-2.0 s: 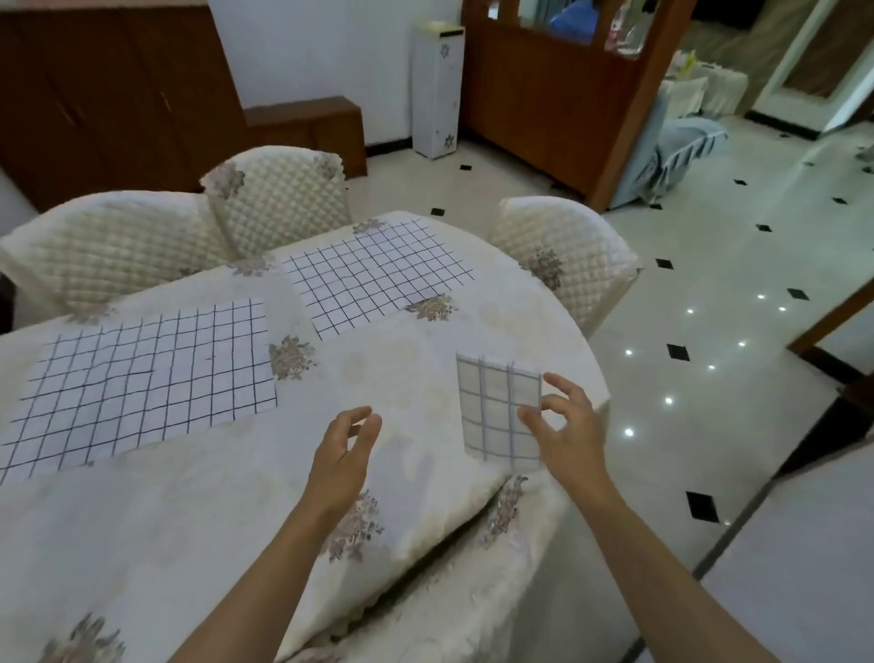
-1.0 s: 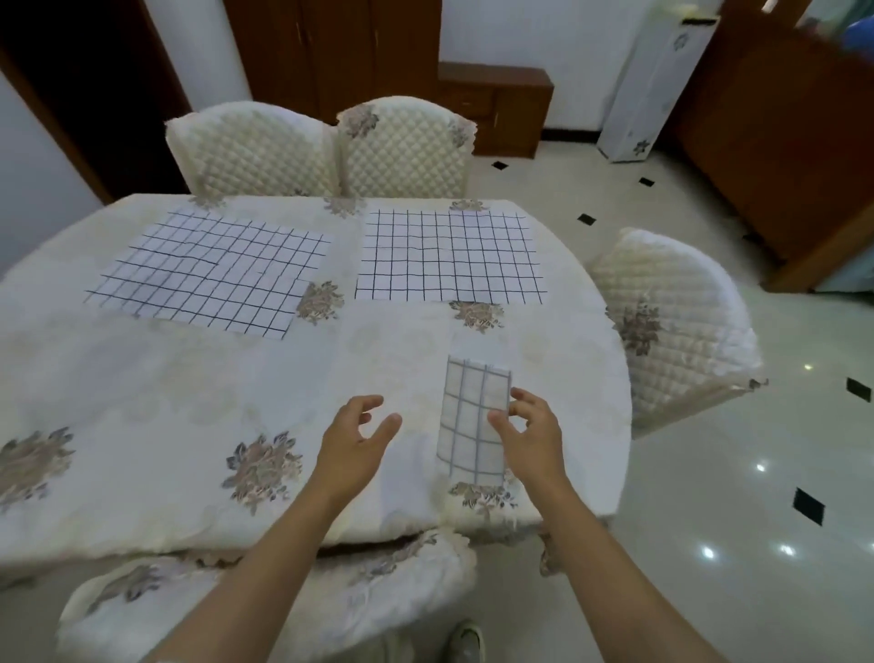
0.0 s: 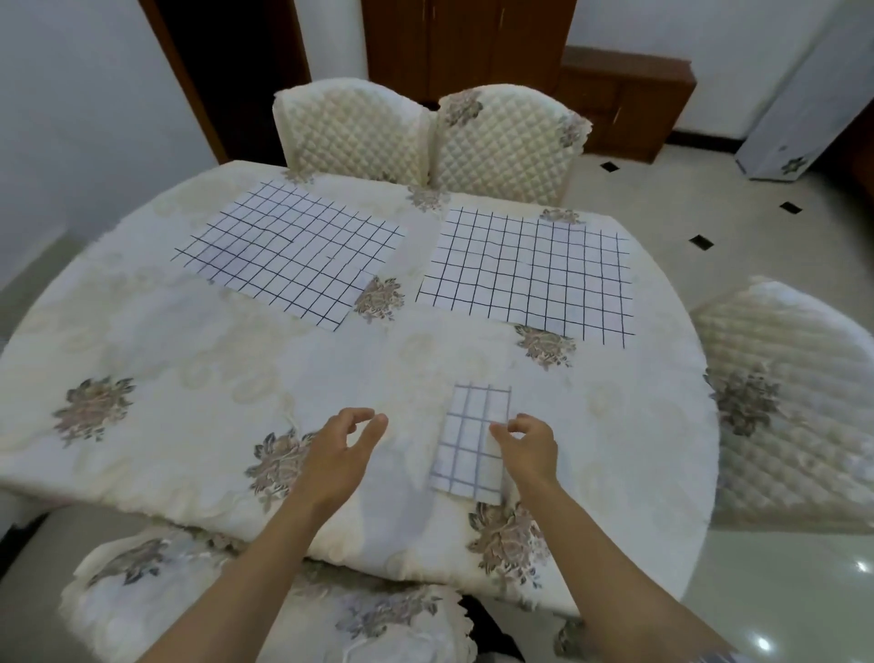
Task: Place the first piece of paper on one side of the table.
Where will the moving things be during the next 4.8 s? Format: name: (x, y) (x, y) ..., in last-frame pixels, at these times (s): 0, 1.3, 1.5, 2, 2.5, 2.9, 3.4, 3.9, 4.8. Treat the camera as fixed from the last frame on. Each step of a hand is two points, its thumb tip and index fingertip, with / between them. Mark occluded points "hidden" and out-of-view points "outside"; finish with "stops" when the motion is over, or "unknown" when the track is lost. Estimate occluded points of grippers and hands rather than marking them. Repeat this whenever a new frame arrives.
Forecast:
white grid-patterned paper: (471, 442) (469, 397) stops
left hand: (379, 415)/(377, 413) (385, 385)/(388, 388) (383, 384)/(388, 386) (384, 387)/(395, 386) (457, 419)/(460, 411) (613, 438)/(600, 426) (708, 385)/(693, 378) outside/(845, 337) outside
right hand: (495, 424)/(500, 444) (509, 378)/(508, 377) (516, 378)/(519, 375) (531, 434)/(553, 404) (606, 483)/(625, 451) (764, 506)/(770, 474) (848, 457)/(863, 428) outside outside

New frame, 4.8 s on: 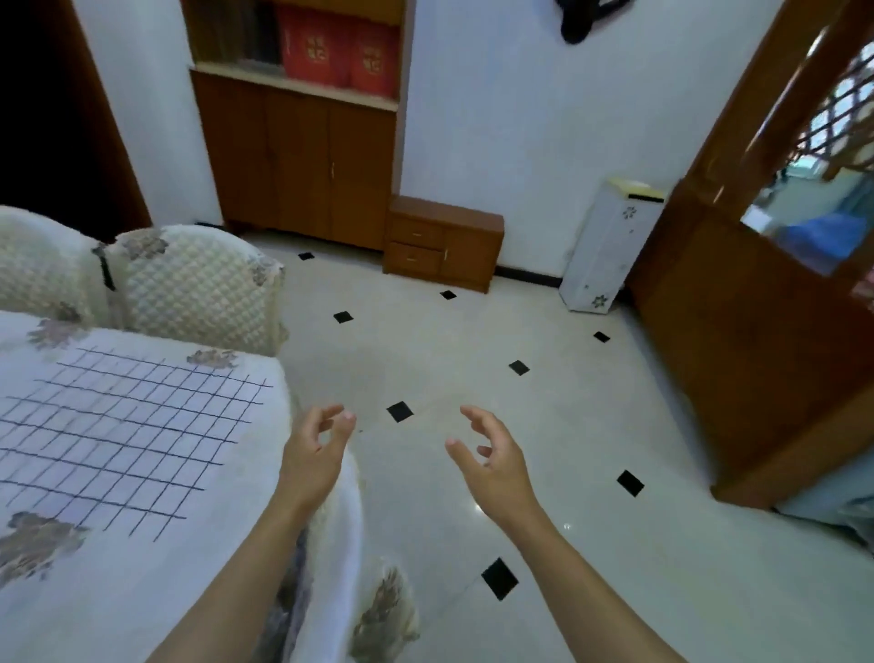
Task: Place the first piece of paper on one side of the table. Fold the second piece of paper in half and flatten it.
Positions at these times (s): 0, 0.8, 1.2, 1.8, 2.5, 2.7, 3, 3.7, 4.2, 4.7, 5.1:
white grid-patterned paper: (116, 437) (116, 437) (116, 437) (116, 437) (116, 437) (116, 437) (116, 437) (123, 434) (137, 427) (183, 409) (213, 413)
left hand: (349, 412)/(348, 406) (305, 368)/(293, 372) (286, 359)/(268, 365) (232, 375)/(216, 383) (253, 401)/(214, 411) (260, 409)/(224, 415) (265, 424)/(247, 427) (220, 472)/(203, 464) (193, 506)/(191, 498) (240, 460)/(243, 455) (273, 439)/(276, 443)
right hand: (453, 434)/(461, 405) (374, 354)/(365, 333) (342, 337)/(328, 319) (274, 334)/(258, 323) (275, 382)/(251, 380) (274, 386)/(248, 384) (277, 385)/(259, 387) (256, 370)/(254, 370) (263, 359)/(262, 360) (299, 340)/(297, 340) (308, 334)/(311, 332)

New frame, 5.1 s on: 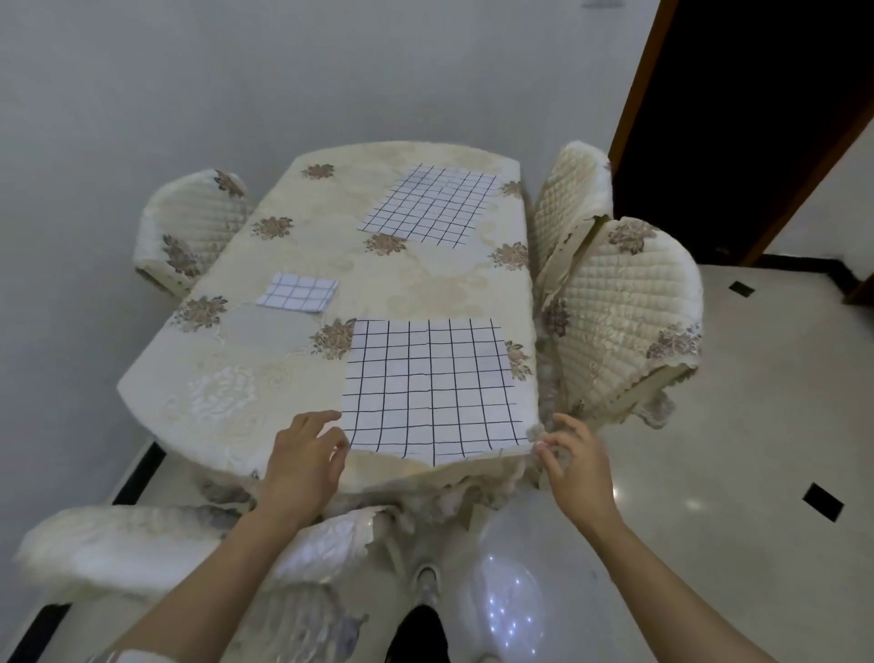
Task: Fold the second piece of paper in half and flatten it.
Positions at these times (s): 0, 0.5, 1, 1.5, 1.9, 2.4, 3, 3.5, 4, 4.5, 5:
white grid-patterned paper: (432, 388) (433, 382) (432, 368) (432, 364) (429, 370) stops
left hand: (340, 451)/(340, 455) (348, 365)/(349, 363) (354, 326)/(354, 321) (372, 302)/(370, 299) (369, 316)/(364, 303) (405, 384)/(404, 364) (385, 405)/(385, 378) (362, 397)/(354, 355) (407, 389)/(387, 343) (409, 400)/(397, 362) (376, 398)/(361, 356)
right hand: (537, 447)/(537, 450) (523, 359)/(525, 363) (509, 310)/(509, 316) (509, 291)/(509, 294) (499, 300)/(499, 294) (427, 372)/(429, 347) (458, 389)/(460, 354) (493, 391)/(499, 353) (455, 387)/(472, 350) (473, 394)/(484, 356) (502, 389)/(509, 353)

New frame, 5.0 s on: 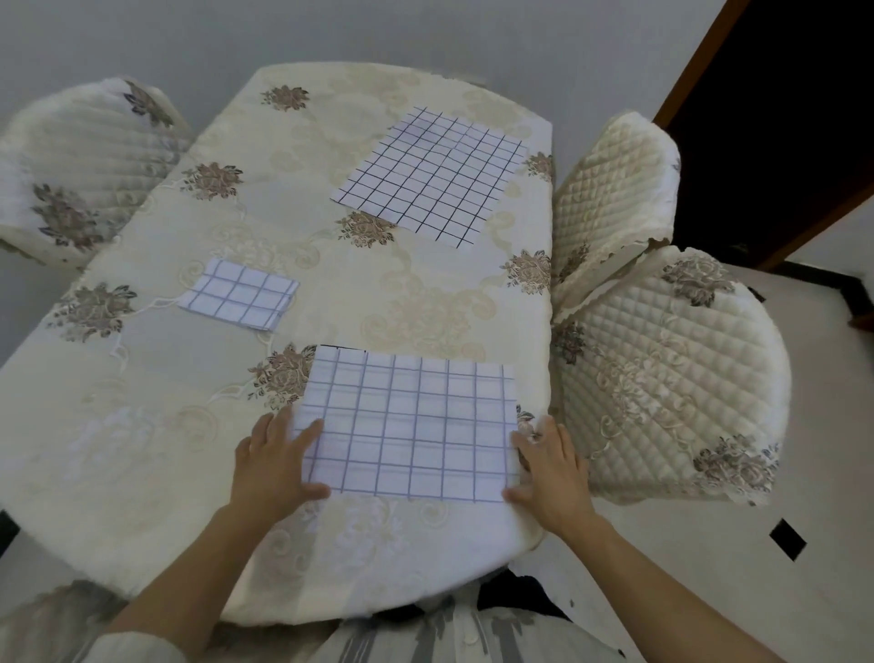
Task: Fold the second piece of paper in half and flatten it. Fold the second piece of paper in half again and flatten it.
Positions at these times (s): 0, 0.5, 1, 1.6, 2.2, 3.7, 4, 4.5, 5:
white grid-patterned paper: (406, 424) (430, 425) (430, 424) (424, 418) (444, 458) (393, 474) (380, 456) (356, 455) (358, 455)
left hand: (332, 485)/(316, 417) (434, 493)/(401, 450) (525, 496)/(467, 454) (515, 507)/(501, 492) (495, 554)/(503, 555) (323, 533)/(323, 539) (295, 498)/(293, 500) (274, 480)/(270, 477) (334, 475)/(244, 449)
right hand: (502, 486)/(516, 431) (536, 434)/(527, 418) (528, 460)/(504, 419) (536, 462)/(508, 426) (529, 461)/(503, 439) (422, 411)/(422, 406) (401, 390)/(404, 387) (379, 380)/(377, 377) (378, 432)/(354, 357)

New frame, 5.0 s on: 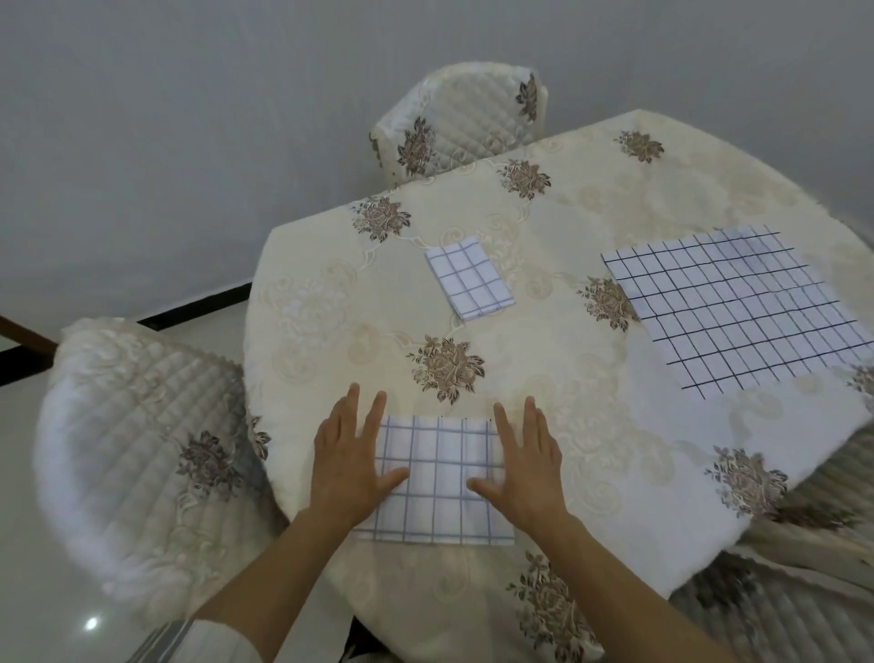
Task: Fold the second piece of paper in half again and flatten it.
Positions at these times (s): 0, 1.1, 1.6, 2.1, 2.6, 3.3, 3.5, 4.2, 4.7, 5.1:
white grid-patterned paper: (437, 480) (427, 490) (430, 480) (430, 481) (433, 483) (446, 483) (463, 491) (467, 550) (442, 574) (439, 581)
left hand: (409, 472)/(376, 393) (354, 532)/(350, 469) (374, 516)/(378, 465) (350, 538)/(359, 484) (373, 551)/(383, 502) (371, 534)/(377, 525) (401, 550)/(401, 541) (371, 593)/(396, 568) (400, 533)/(429, 500) (407, 542)/(403, 545)
right hand: (466, 476)/(504, 402) (481, 571)/(510, 528) (401, 513)/(415, 469) (459, 525)/(481, 475) (479, 572)/(513, 523) (458, 569)/(493, 511) (451, 561)/(461, 534) (458, 617)/(452, 613) outside/(471, 619) outside/(466, 628)

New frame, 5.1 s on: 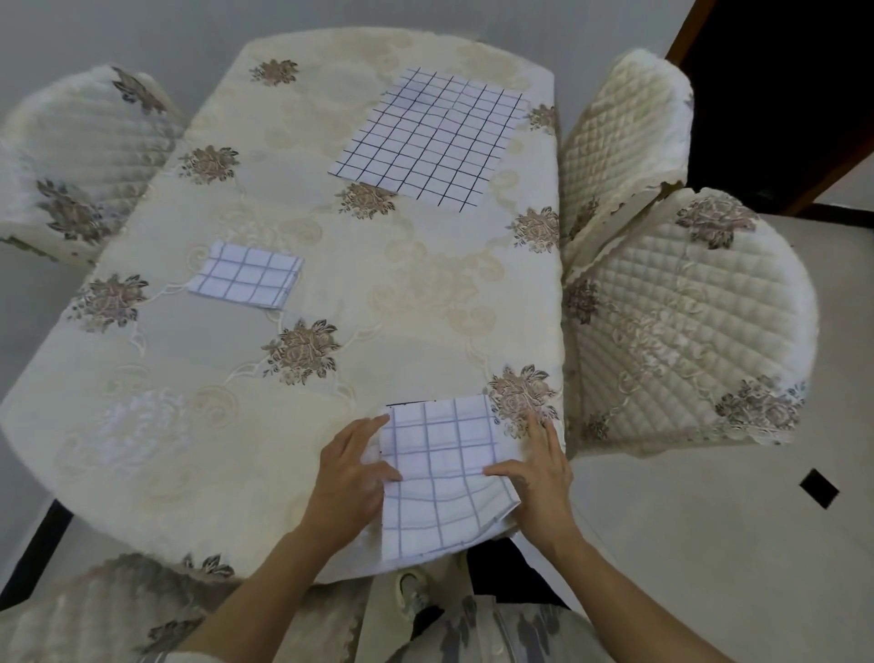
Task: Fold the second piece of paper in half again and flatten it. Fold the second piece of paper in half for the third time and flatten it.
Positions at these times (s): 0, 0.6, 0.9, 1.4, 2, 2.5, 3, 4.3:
white grid-patterned paper: (444, 474) (443, 433) stops
left hand: (400, 479)/(398, 484) (390, 464)/(384, 484) (390, 473)/(383, 486) (392, 460)/(387, 474) (390, 465)/(383, 474) (390, 468)/(392, 415) (426, 460)/(431, 407) (392, 495)/(408, 457)
right hand: (511, 496)/(485, 475) (490, 459)/(499, 467) (489, 450)/(499, 460) (489, 453)/(501, 463) (493, 455)/(502, 463) (506, 453)/(472, 396) (453, 455)/(438, 404) (475, 479)/(479, 408)

